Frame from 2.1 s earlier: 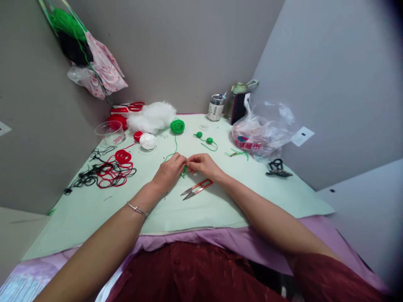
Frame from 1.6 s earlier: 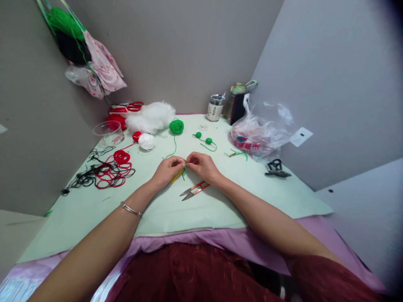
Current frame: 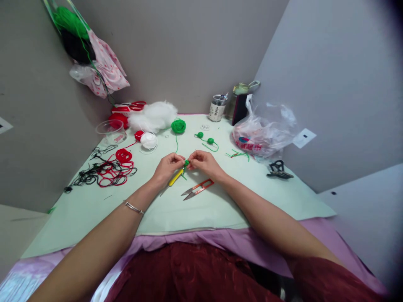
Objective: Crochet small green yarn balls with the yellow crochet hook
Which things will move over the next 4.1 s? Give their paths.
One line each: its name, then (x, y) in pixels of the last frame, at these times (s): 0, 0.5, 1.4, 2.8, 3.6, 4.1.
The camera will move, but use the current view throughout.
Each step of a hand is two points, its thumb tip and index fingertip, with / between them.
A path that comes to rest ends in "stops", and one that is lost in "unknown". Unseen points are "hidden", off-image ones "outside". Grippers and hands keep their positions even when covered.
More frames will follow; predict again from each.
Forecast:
small green crochet piece: (186, 164) (186, 163) (185, 163) (176, 154) (183, 159) (182, 161)
yellow crochet hook: (176, 178) (176, 178) (176, 178) (176, 178) (176, 178) (168, 184)
orange thread snips: (198, 189) (198, 189) (198, 189) (189, 172) (192, 156) (201, 158)
left hand: (187, 161)/(183, 163) (188, 162)/(183, 160) (184, 154)/(185, 156) (170, 146)/(172, 145) (184, 157)/(177, 158) (177, 152)/(180, 151)
right hand: (191, 162)/(190, 162) (189, 163)/(188, 165) (188, 162)/(188, 166) (193, 176)/(195, 177) (192, 153)/(191, 166) (178, 177)/(174, 182)

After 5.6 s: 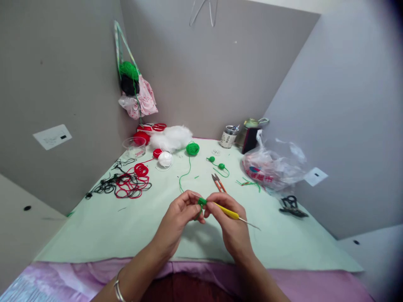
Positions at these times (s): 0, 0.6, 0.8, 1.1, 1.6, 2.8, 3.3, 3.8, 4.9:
small green crochet piece: (202, 202) (205, 208) (205, 207) (203, 211) (208, 217) (210, 215) (281, 196) (251, 207) (227, 219)
yellow crochet hook: (228, 212) (234, 216) (232, 216) (240, 213) (256, 220) (234, 226) (258, 217) (279, 209) (271, 214)
large green yarn ball: (193, 149) (193, 149) (193, 149) (193, 149) (193, 149) (193, 149) (187, 154) (180, 160) (202, 154)
left hand: (206, 205)/(204, 203) (206, 207)/(204, 209) (210, 209)/(205, 207) (208, 206)/(202, 205) (212, 212)/(205, 216) (218, 215)/(203, 213) unknown
right hand: (206, 203)/(205, 204) (210, 206)/(212, 208) (209, 204)/(212, 207) (219, 204)/(213, 206) (233, 214)/(219, 221) (210, 222)/(209, 221) (282, 197)/(288, 197) (254, 204)/(261, 206) (230, 219)/(233, 220)

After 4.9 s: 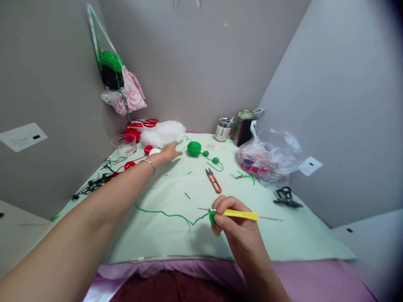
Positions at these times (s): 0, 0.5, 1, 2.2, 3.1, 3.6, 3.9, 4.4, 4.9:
small green crochet piece: (212, 216) (216, 214) (215, 203) (206, 202) (206, 205) (205, 207) stops
yellow crochet hook: (241, 215) (244, 212) (244, 207) (235, 220) (234, 212) (235, 206) (236, 200) (248, 214) (249, 216)
left hand: (184, 151)/(183, 146) (163, 109)/(170, 118) (121, 153)/(142, 148) (210, 202)/(204, 186) (208, 204)/(204, 188) (207, 205)/(203, 189) stops
right hand: (214, 216)/(219, 217) (217, 212)/(222, 213) (217, 201)/(224, 204) (209, 205)/(212, 207) (215, 203)/(210, 201) (217, 202)/(210, 200) (225, 198)/(216, 202) (227, 210)/(215, 210) (226, 210)/(216, 210)

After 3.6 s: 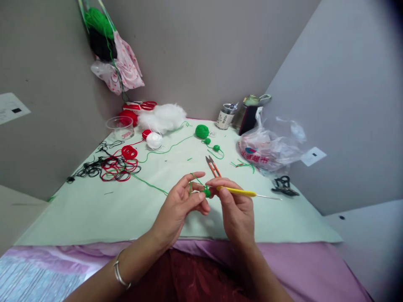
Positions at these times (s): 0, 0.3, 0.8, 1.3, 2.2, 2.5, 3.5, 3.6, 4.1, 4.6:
small green crochet piece: (207, 192) (208, 195) (207, 196) (207, 195) (208, 197) (209, 199) (206, 196) (207, 195) (202, 193) (211, 205)
yellow crochet hook: (240, 192) (241, 186) (254, 200) (255, 202) (243, 190) (250, 194) (251, 210) (252, 211) (254, 203) (243, 221)
left hand: (210, 190)/(206, 175) (210, 193)/(207, 175) (210, 192)/(205, 175) (210, 193)/(205, 174) (210, 193)/(209, 178) (211, 194)/(209, 179) (209, 192)/(204, 175) (210, 194)/(203, 175) (208, 191)/(206, 178) (216, 197)/(212, 181)
right hand: (220, 187)/(213, 185) (229, 183)/(220, 187) (231, 196)/(219, 196) (230, 196)/(220, 196) (229, 187)/(221, 189) (233, 192)/(222, 194) (227, 201)/(219, 198) (226, 201)/(219, 198) (231, 197)/(221, 196) (217, 203)/(209, 197)

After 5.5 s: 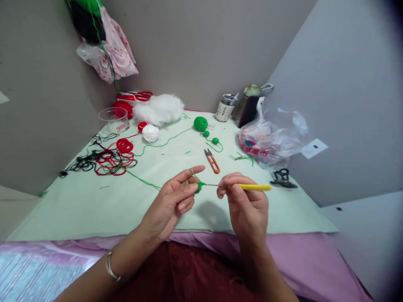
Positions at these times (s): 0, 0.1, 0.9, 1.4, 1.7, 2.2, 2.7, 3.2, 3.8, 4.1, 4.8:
small green crochet piece: (199, 187) (207, 194) (206, 191) (204, 189) (202, 189) (200, 187) (204, 189) (207, 192) (204, 195) (207, 192) (209, 194)
yellow crochet hook: (252, 187) (243, 189) (252, 188) (256, 200) (241, 225) (257, 203) (226, 224) (244, 193) (243, 183) (243, 194) (250, 184)
left hand: (206, 185)/(207, 169) (211, 190)/(209, 172) (207, 187)/(208, 176) (208, 189)/(207, 175) (208, 192)/(201, 170) (206, 186)/(207, 173) (211, 188)/(210, 174) (212, 190)/(210, 176) (210, 194)/(213, 177) (213, 193)/(210, 177) (211, 189)/(210, 178)
right hand: (231, 185)/(223, 185) (224, 185)/(216, 187) (234, 186)/(222, 188) (228, 193)/(218, 193) (213, 201)/(203, 197) (228, 194)/(218, 191) (210, 197)/(201, 193) (220, 188)/(214, 187) (232, 181)/(224, 187) (220, 189)/(213, 189) (235, 183)/(224, 190)

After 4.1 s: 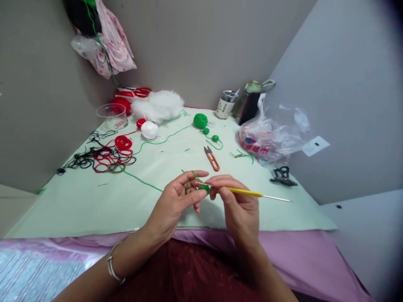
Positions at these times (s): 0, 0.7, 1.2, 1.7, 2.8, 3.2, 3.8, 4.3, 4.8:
yellow crochet hook: (242, 191) (250, 182) (254, 209) (248, 189) (254, 196) (255, 191) (248, 185) (243, 223) (250, 209)
left hand: (213, 190)/(210, 175) (211, 186)/(210, 175) (209, 190)/(205, 174) (210, 186)/(208, 171) (207, 187)/(207, 174) (207, 186)/(208, 175) (210, 189)/(208, 171) (206, 189)/(201, 167) (206, 188)/(202, 168)
right hand: (219, 187)/(212, 186) (234, 180)/(224, 188) (219, 197)/(208, 196) (226, 185)/(216, 187) (229, 190)/(217, 190) (233, 185)/(221, 185) (231, 183)/(220, 187) (216, 203)/(206, 199) (219, 196)/(209, 195)

